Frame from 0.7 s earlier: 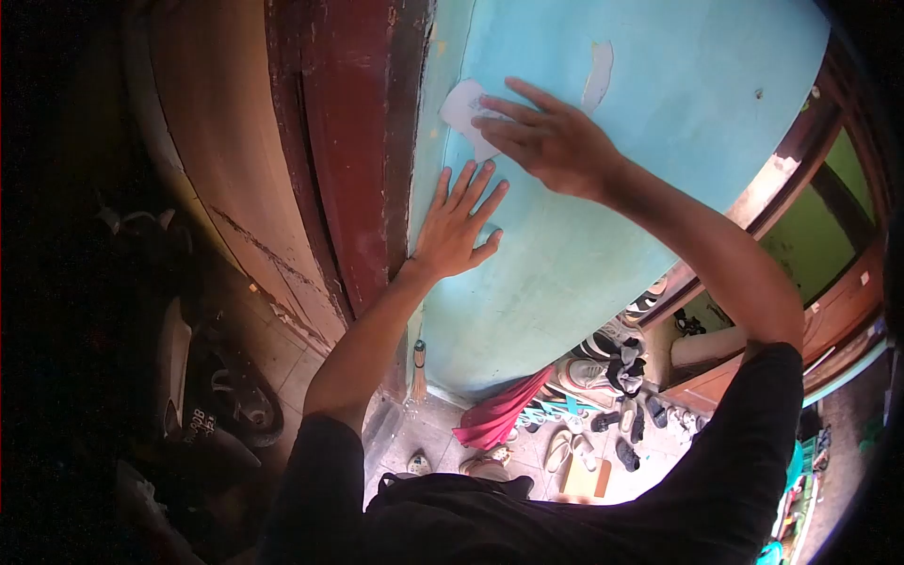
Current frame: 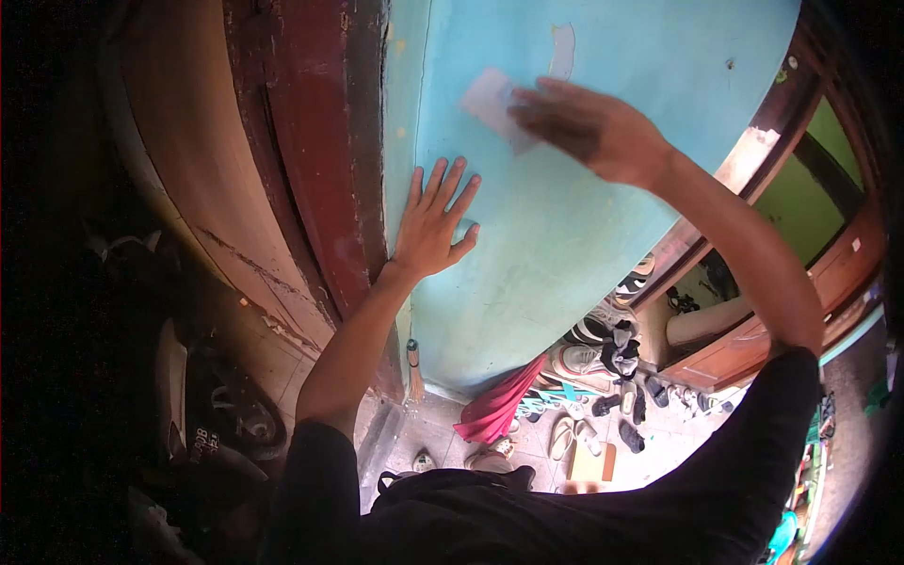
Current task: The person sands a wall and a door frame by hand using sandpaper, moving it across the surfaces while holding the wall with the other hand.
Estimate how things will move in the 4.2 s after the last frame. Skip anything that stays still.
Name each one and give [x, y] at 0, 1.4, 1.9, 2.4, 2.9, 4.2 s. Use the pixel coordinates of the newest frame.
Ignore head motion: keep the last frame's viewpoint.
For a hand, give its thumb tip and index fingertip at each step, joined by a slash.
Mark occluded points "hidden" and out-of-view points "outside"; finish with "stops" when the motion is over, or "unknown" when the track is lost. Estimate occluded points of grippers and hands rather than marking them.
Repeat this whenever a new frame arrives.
pale sandpaper sheet: [501, 109] [545, 77] [529, 17] [501, 151] [552, 187] [633, 287]
right hand: [567, 114]/[527, 86] [608, 110]/[565, 97] [584, 62]/[545, 25] [561, 157]/[519, 153] [596, 221]/[573, 203] [672, 272]/[682, 247]

